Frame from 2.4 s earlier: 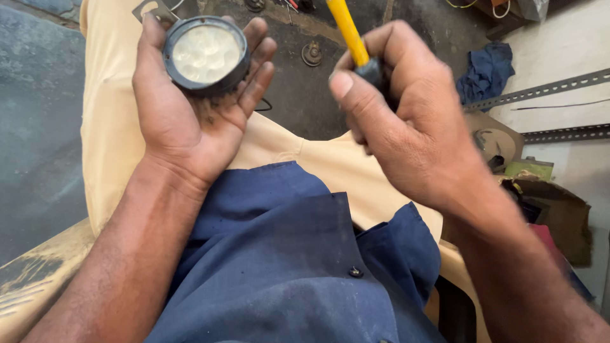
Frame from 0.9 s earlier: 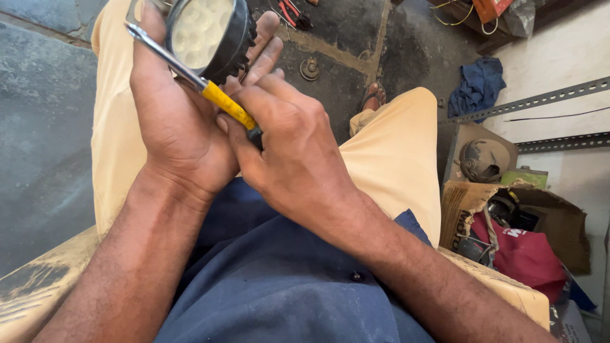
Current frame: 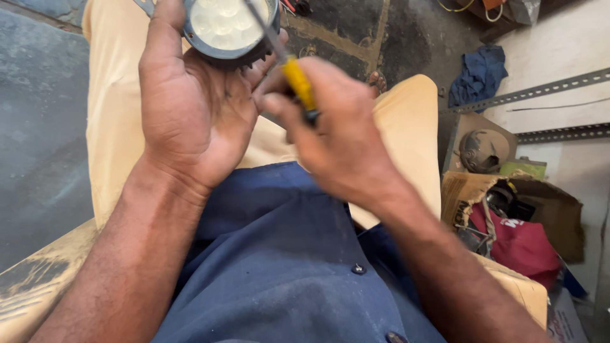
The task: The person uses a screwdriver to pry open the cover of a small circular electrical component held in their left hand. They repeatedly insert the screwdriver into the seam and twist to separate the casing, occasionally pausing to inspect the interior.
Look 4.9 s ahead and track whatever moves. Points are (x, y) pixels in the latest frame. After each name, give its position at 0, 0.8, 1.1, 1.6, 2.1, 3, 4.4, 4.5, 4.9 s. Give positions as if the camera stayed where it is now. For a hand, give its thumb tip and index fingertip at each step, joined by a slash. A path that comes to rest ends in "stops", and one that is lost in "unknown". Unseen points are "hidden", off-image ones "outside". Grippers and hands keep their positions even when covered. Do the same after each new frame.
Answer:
round black LED lamp with metal bracket: (230, 25) (303, 97) (301, 94) (281, 106) (305, 95) (268, 79) (283, 93) (284, 95) (272, 106)
yellow and black screwdriver: (307, 103) hidden hidden hidden (403, 112) (381, 123) (346, 151) (346, 152) (337, 151)
left hand: outside (268, 46)/(317, 63) (253, 37)/(313, 60) (247, 31)/(303, 73) (308, 77)/(328, 82) (223, 9)/(276, 42) (275, 22)/(298, 63) (275, 29)/(301, 65) (268, 31)/(284, 72)
right hand: (271, 104)/(276, 96) outside outside (583, 106)/(602, 96) (389, 128)/(396, 97) (376, 139)/(371, 95) (354, 148)/(335, 131) (348, 150)/(328, 131) (333, 157)/(317, 138)

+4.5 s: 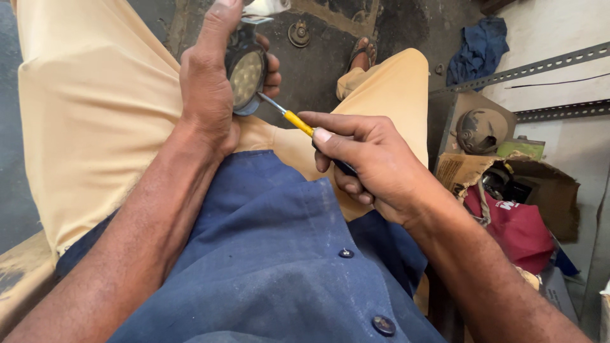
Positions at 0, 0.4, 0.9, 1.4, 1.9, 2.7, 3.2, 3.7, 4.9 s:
round black LED lamp with metal bracket: (246, 77) (235, 89) (228, 89) (222, 87) (228, 76) (229, 77) (233, 79) (236, 84) (240, 92)
yellow and black screwdriver: (317, 137) (309, 136) (306, 139) (274, 128) (306, 133) (268, 113) (304, 141) (305, 137) (308, 146)
left hand: (225, 1)/(265, 43) (221, 4)/(249, 51) (212, 6)/(245, 56) (202, 2)/(240, 51) outside/(243, 36) outside/(248, 41) outside/(251, 44) outside/(255, 49) (238, 12)/(262, 65)
right hand: (318, 136)/(298, 115) (303, 143)/(288, 123) (298, 147)/(286, 124) (296, 162)/(278, 125) (307, 138)/(281, 112) (300, 157)/(275, 116) (304, 144)/(279, 124) (283, 141)/(275, 107) (292, 153)/(278, 115)

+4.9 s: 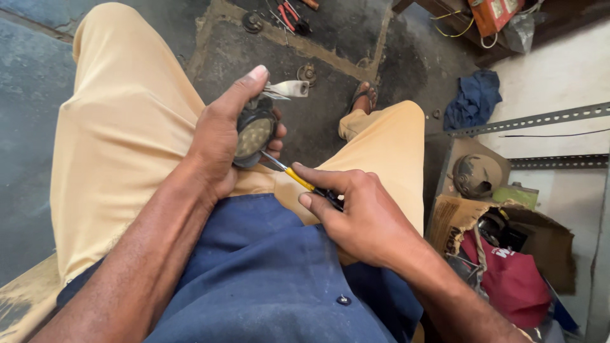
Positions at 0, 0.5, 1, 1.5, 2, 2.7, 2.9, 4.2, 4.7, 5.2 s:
round black LED lamp with metal bracket: (254, 136) (248, 129) (249, 130) (252, 129) (243, 120) (240, 109) (242, 109) (247, 114) (245, 115) (241, 115)
yellow and black screwdriver: (313, 189) (318, 185) (303, 179) (318, 185) (314, 174) (331, 159) (328, 159) (319, 168) (319, 165) (315, 164)
left hand: (258, 71)/(275, 112) (242, 59)/(267, 97) (241, 60)/(267, 97) (246, 60)/(269, 95) (216, 47)/(260, 85) (194, 42)/(257, 71) (196, 41)/(256, 71) (215, 46)/(263, 77) (218, 47)/(262, 78) (211, 53)/(262, 79)
right hand: (298, 195)/(287, 159) (305, 195)/(312, 171) (304, 185)/(289, 168) (302, 194)/(312, 171) (325, 177)/(305, 169) (343, 176)/(340, 146) (343, 176)/(339, 149) (334, 180)/(327, 160) (338, 163)/(311, 154) (315, 170)/(305, 151)

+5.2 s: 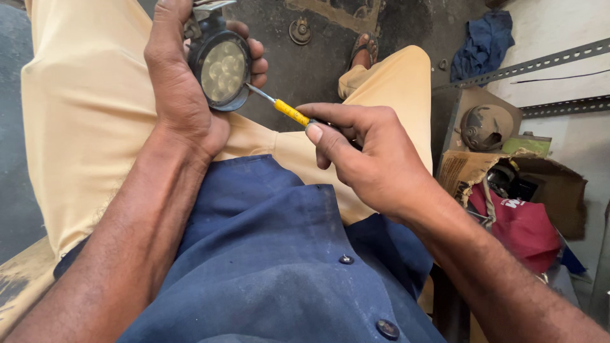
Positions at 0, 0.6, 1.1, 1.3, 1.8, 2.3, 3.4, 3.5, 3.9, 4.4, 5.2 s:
round black LED lamp with metal bracket: (222, 71) (207, 61) (211, 65) (212, 67) (202, 70) (199, 67) (201, 67) (199, 68) (208, 71) (215, 70) (220, 63)
yellow and black screwdriver: (309, 123) (291, 118) (307, 124) (305, 124) (293, 118) (275, 109) (298, 100) (297, 93) (303, 92) (307, 90) (327, 75)
left hand: outside/(242, 27) outside/(220, 16) outside/(228, 22) outside/(227, 24) outside/(217, 24) outside/(203, 13) outside/(210, 25) outside/(202, 21) outside/(209, 27) outside/(221, 29) outside/(231, 27)
right hand: (309, 128)/(297, 110) (298, 144)/(292, 103) (322, 112)/(304, 132) (312, 100)/(301, 121) (278, 128)/(269, 93) (292, 137)/(279, 97) (330, 109)/(338, 97) (313, 105)/(321, 81) (323, 100)/(329, 77) (328, 95)/(348, 50) (355, 75)/(366, 35)

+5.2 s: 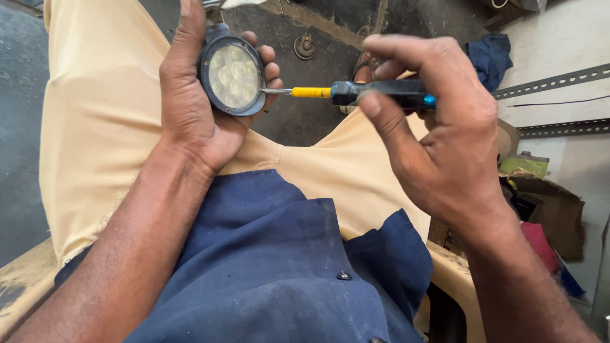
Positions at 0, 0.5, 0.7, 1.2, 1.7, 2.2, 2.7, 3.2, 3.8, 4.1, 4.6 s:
round black LED lamp with metal bracket: (233, 76) (235, 76) (237, 76) (241, 80) (241, 74) (241, 73) (290, 70) (332, 83) (319, 84) (273, 48) outside
yellow and black screwdriver: (338, 93) (338, 91) (339, 94) (347, 98) (348, 93) (350, 92) (409, 111) (397, 116) (381, 116) (454, 19) (254, 30)
left hand: outside/(245, 42) outside/(248, 37) outside/(254, 42) outside/(261, 44) outside/(263, 42) outside/(264, 40) outside/(321, 38) (267, 26)/(360, 46) (314, 65)/(354, 58) (260, 23)/(328, 34) outside
right hand: (365, 94)/(378, 57) (358, 101)/(390, 35) (360, 101)/(383, 37) (377, 96)/(383, 76) (381, 93)/(390, 57) (377, 90)/(398, 53) (339, 107)/(387, 33) (326, 134)/(367, 62) (304, 143)/(356, 60) (380, 37)/(408, 12) (263, 140)/(245, 70)

